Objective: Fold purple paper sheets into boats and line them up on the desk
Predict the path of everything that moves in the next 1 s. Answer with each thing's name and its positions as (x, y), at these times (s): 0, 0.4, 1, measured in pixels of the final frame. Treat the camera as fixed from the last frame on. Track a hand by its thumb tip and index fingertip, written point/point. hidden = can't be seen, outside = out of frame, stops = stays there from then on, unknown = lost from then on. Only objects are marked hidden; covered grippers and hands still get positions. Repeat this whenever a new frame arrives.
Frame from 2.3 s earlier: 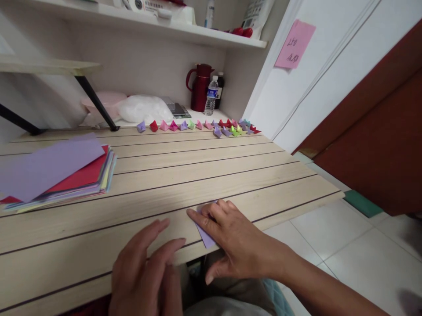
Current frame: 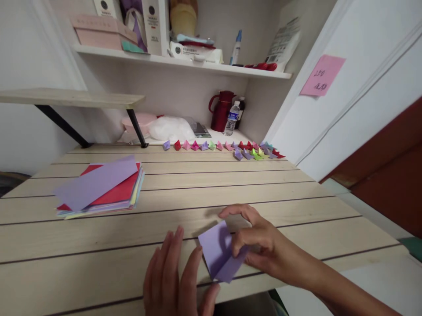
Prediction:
small folded purple paper: (222, 252) (245, 274) (243, 265)
left hand: (205, 271)/(199, 252) (228, 288)/(237, 272) (240, 299)/(240, 268)
right hand: (233, 254)/(237, 258) (263, 264)/(253, 269) (280, 279)/(267, 278)

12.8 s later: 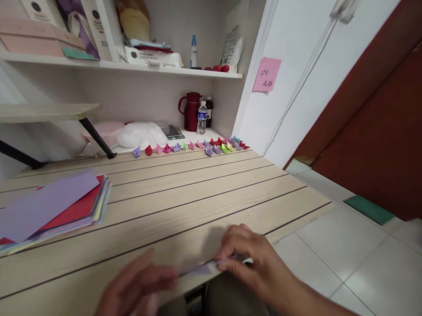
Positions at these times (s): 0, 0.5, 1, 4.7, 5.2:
small folded purple paper: (201, 269) (188, 193) (179, 179) (187, 182) (189, 187)
right hand: (218, 263)/(221, 269) (187, 187)/(191, 183) (191, 156)/(182, 167) (185, 185)/(182, 163) (179, 190)/(188, 182)

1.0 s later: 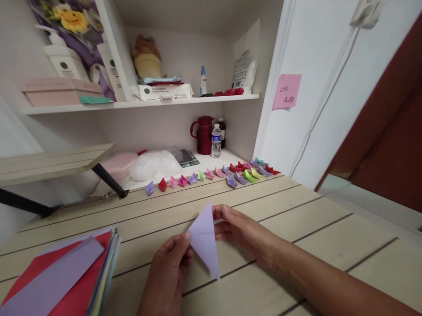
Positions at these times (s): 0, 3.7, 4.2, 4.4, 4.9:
small folded purple paper: (206, 240) (219, 247) (223, 255) (223, 265) outside
left hand: (196, 234)/(193, 241) (206, 247)/(202, 265) (212, 249)/(209, 262) (212, 261)/(202, 251) outside
right hand: (221, 205)/(207, 217) (217, 256)/(208, 213) (211, 266)/(219, 243) (219, 273)/(220, 254) outside

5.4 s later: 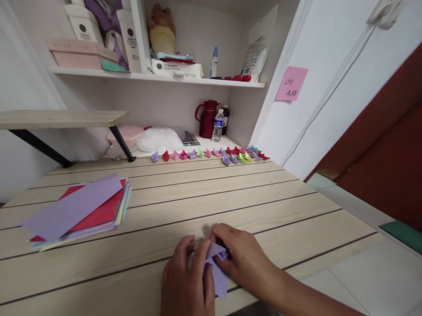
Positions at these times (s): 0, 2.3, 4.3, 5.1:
small folded purple paper: (217, 268) (214, 272) (213, 273) (212, 275)
left hand: (200, 264)/(207, 241) (194, 273)/(206, 253) (210, 297)/(202, 251) unknown
right hand: (225, 257)/(214, 248) (213, 248)/(208, 252) (212, 274)/(203, 248) (211, 279)/(201, 252)

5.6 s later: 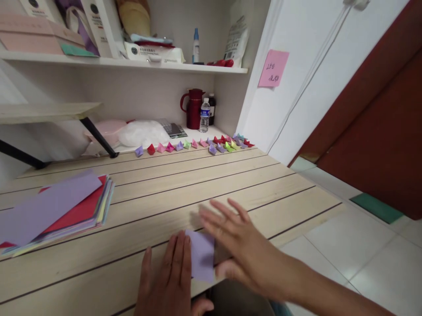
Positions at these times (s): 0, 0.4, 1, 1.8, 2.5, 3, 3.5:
small folded purple paper: (200, 255) (198, 258) (199, 259) (194, 259) (220, 235) (206, 268) (203, 248)
left hand: (194, 282)/(190, 245) (175, 284)/(191, 244) (173, 281)/(190, 244) (159, 305)/(174, 268) unknown
right hand: (214, 268)/(200, 221) (231, 307)/(212, 244) outside/(212, 250) (209, 286)/(190, 259) (232, 231)/(228, 232) (256, 242)/(243, 236) (212, 256)/(201, 248)

